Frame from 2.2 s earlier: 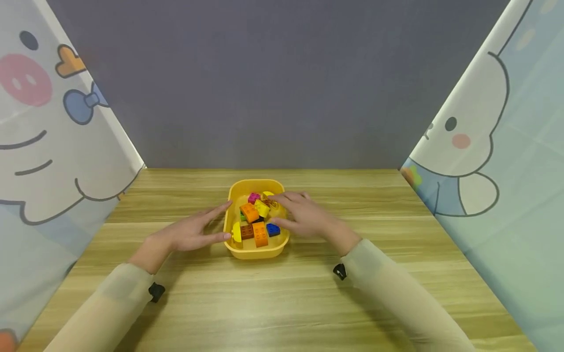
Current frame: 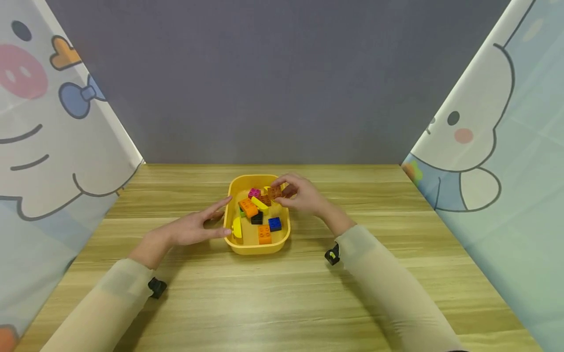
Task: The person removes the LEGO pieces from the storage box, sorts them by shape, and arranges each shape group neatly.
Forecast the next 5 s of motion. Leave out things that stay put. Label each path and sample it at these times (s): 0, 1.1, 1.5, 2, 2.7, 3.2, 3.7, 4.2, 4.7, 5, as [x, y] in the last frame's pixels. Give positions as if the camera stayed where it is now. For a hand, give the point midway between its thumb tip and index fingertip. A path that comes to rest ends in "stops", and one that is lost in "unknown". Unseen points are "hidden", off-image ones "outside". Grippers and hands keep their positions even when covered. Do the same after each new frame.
brown square LEGO brick: [275, 193] [297, 202] stops
right hand: [272, 196] [295, 203] [296, 203] [300, 195] [256, 213] [254, 223] stops

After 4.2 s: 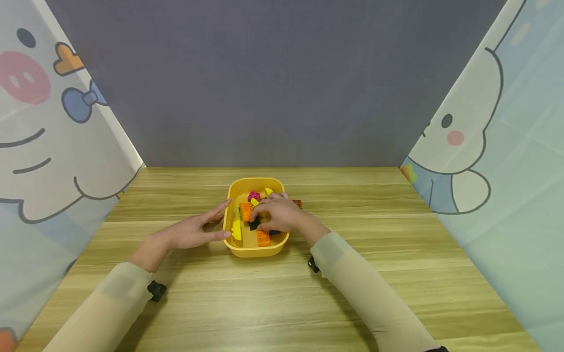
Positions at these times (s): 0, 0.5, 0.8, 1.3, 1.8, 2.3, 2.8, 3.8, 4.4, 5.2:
black square LEGO brick: [255, 223] [257, 224] [257, 219] [257, 215] [256, 216] [255, 214] [272, 195] [314, 195] [312, 201] [311, 202]
right hand: [251, 229] [253, 228] [251, 225] [253, 219] [252, 220] [251, 218] [269, 198] [314, 197] [311, 202] [310, 203]

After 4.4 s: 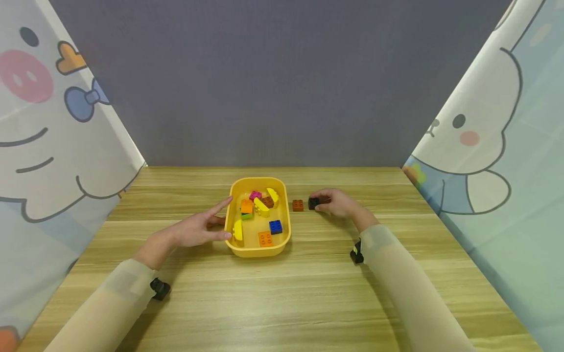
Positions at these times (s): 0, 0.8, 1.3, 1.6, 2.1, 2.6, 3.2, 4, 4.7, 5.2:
right hand: [312, 204] [312, 205] [314, 198] [302, 189] [259, 192] [248, 196] [247, 211] [248, 212] [242, 218] [246, 221]

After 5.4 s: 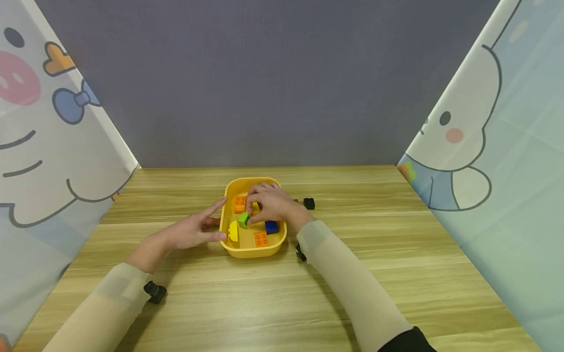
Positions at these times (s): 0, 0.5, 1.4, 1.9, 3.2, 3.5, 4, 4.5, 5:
green square LEGO brick: [244, 220] [246, 221] [248, 214] [248, 210] [269, 192] [295, 191] [320, 196] [325, 202] [326, 203]
right hand: [245, 222] [239, 222] [244, 219] [243, 212] [266, 195] [291, 194] [320, 197] [324, 203] [325, 203]

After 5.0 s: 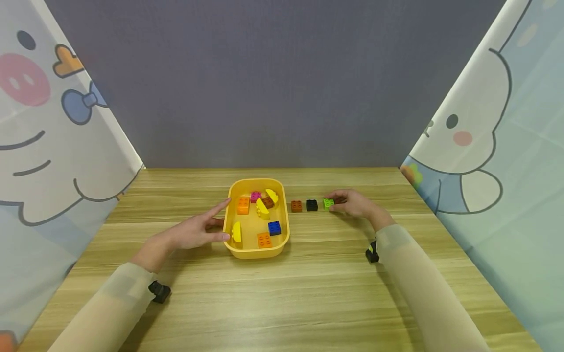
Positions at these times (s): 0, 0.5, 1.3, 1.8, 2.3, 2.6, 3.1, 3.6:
blue square LEGO brick: [275, 228] [275, 228] [275, 228] [275, 228] [272, 228] [267, 229] [265, 227] [264, 224]
right hand: [328, 204] [328, 204] [287, 201] [264, 224] [265, 228] [259, 228] stops

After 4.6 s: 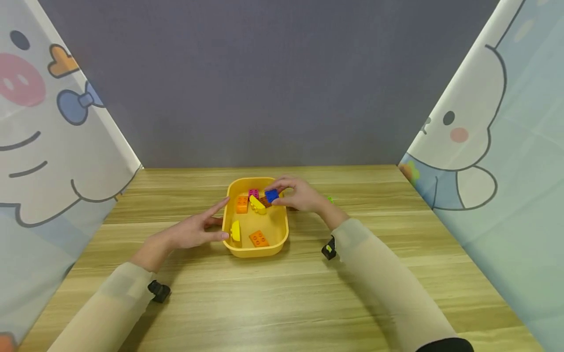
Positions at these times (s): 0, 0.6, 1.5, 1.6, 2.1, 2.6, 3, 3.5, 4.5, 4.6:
blue square LEGO brick: [272, 196] [320, 190] [345, 201] stops
right hand: [267, 198] [317, 191] [345, 202] [345, 202] [345, 201] [346, 201] [346, 202] [347, 202] [287, 186] [276, 188]

